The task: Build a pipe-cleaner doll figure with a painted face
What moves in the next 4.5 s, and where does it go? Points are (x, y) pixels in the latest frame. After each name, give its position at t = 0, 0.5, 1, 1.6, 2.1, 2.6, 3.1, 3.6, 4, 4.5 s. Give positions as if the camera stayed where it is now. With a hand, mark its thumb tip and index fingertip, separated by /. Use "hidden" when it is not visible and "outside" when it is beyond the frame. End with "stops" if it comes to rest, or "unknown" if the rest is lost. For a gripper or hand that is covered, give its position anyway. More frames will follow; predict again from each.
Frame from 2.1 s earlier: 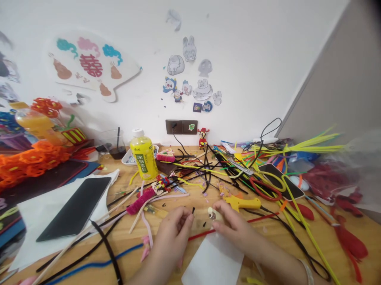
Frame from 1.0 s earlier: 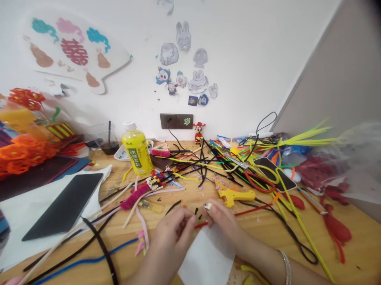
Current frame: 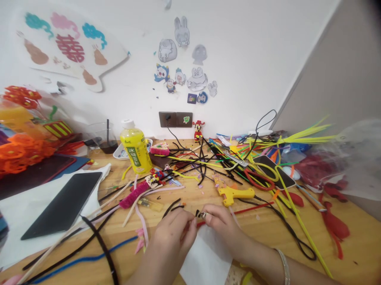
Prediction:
cream lighter: (204, 215) (205, 213) (205, 212) (212, 209) (212, 209) (205, 215) (204, 214) (204, 215) (213, 209) (219, 206)
left hand: (192, 222)/(195, 228) (193, 221)/(195, 228) (192, 220)/(194, 226) (196, 222)/(197, 229) (199, 218)/(199, 227) (198, 217)/(197, 227) (198, 217)/(197, 228) (198, 217)/(197, 227) (198, 220)/(198, 230) (166, 195)/(167, 195)
right hand: (206, 217)/(213, 225) (204, 214)/(213, 224) (205, 213)/(213, 222) (199, 217)/(200, 214) (200, 213)/(202, 216) (205, 217)/(212, 225) (204, 217)/(211, 226) (204, 216)/(211, 225) (200, 215)/(203, 215) (204, 208)/(207, 214)

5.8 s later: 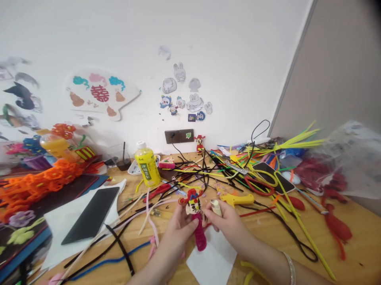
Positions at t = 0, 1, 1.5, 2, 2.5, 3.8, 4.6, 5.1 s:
cream lighter: (217, 208) (215, 208) (214, 210) (213, 211) (213, 212) (212, 215) (213, 211) (211, 232)
pipe-cleaner doll with magenta body: (196, 217) (198, 220) (200, 221) (200, 223) (200, 225) (199, 227) (199, 225) (182, 216)
left hand: (204, 216)/(196, 199) (204, 218)/(195, 201) (206, 220)/(197, 202) (204, 221)/(198, 203) (205, 223)/(201, 205) (201, 236)/(202, 211) (197, 211)/(199, 207) (182, 196)/(182, 195)
right hand: (204, 209)/(206, 215) (204, 219)/(205, 218) (205, 220)/(206, 221) (206, 222)/(207, 225) (205, 223)/(207, 225) (204, 221)/(206, 224) (204, 218)/(208, 222) (214, 241)/(211, 238)

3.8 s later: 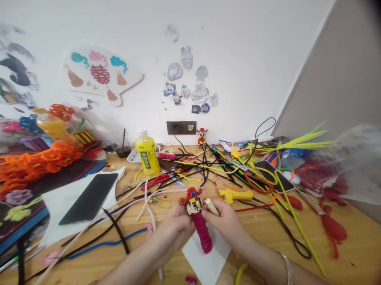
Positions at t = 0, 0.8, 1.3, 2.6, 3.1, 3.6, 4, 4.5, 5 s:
cream lighter: (212, 207) (213, 204) (208, 223) (216, 232) stops
pipe-cleaner doll with magenta body: (198, 219) (198, 216) (181, 206) (190, 219) (193, 224) stops
yellow hot glue gun: (234, 195) (234, 195) (234, 195) (240, 176) (228, 205) stops
left hand: (199, 227)/(201, 203) (196, 202)/(198, 198) (182, 187)/(181, 185) (184, 189)/(188, 191) (184, 191)/(188, 191) stops
right hand: (202, 212)/(203, 215) (203, 210)/(206, 214) (210, 232)/(207, 229) (234, 180)/(232, 181) (228, 214)/(222, 215) (224, 213)/(222, 215) (227, 214)/(223, 215) stops

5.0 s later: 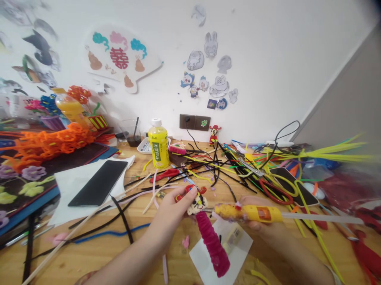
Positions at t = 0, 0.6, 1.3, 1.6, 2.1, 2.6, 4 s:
pipe-cleaner doll with magenta body: (206, 230) (203, 226) (196, 212) (198, 212) (209, 223) (212, 225) (212, 227)
yellow hot glue gun: (250, 213) (254, 202) (251, 200) stops
short black pipe-cleaner piece: (220, 237) (220, 237) (217, 226) (215, 221) (213, 214) (213, 219) (215, 220)
left hand: (197, 189)/(200, 193) (196, 186)/(197, 189) (194, 185)/(192, 189) (196, 186)/(196, 189) (205, 197)/(204, 196) (207, 200)/(204, 198) (206, 202)/(203, 201)
right hand: (250, 226)/(243, 223) (243, 202)/(245, 200) (220, 231)/(229, 235) (221, 231)/(218, 237) (216, 219)/(215, 214) (220, 222)/(217, 227) (222, 222)/(220, 232)

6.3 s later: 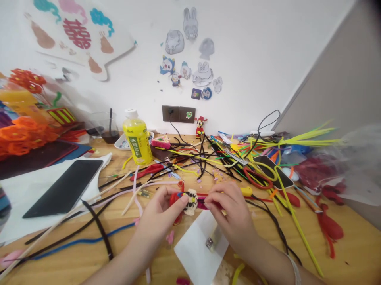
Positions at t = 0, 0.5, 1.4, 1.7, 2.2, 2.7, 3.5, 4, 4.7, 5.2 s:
right hand: (210, 201)/(206, 204) (209, 203)/(204, 205) (210, 204)/(206, 208) (209, 205)/(206, 208) (209, 203)/(205, 205) (210, 203)/(205, 207) (210, 201)/(206, 202) (209, 202)/(205, 206) (209, 203)/(204, 204) (205, 207)/(204, 205)

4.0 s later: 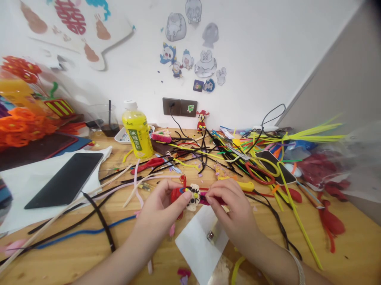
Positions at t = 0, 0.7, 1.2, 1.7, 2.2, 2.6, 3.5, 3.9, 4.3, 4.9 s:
pipe-cleaner doll with magenta body: (198, 196) (198, 197) (198, 196) (199, 197) (200, 198) (199, 197) (193, 211) (189, 198) (191, 189) (200, 206)
left hand: (194, 192)/(184, 193) (196, 193)/(184, 193) (194, 191)/(183, 189) (196, 194)/(184, 191) (196, 195)/(185, 193) (195, 193)/(185, 192) (188, 186)/(192, 178) (182, 176)/(183, 169) (198, 195)/(197, 193) (212, 212)/(200, 211)
right hand: (211, 196)/(206, 200) (211, 197)/(205, 198) (206, 201)/(206, 199) (206, 200)/(206, 202) (206, 200)/(206, 203) (205, 200)/(205, 201) (197, 211)/(198, 203) (190, 215)/(186, 206) (193, 204)/(188, 196) (210, 214)/(199, 208)

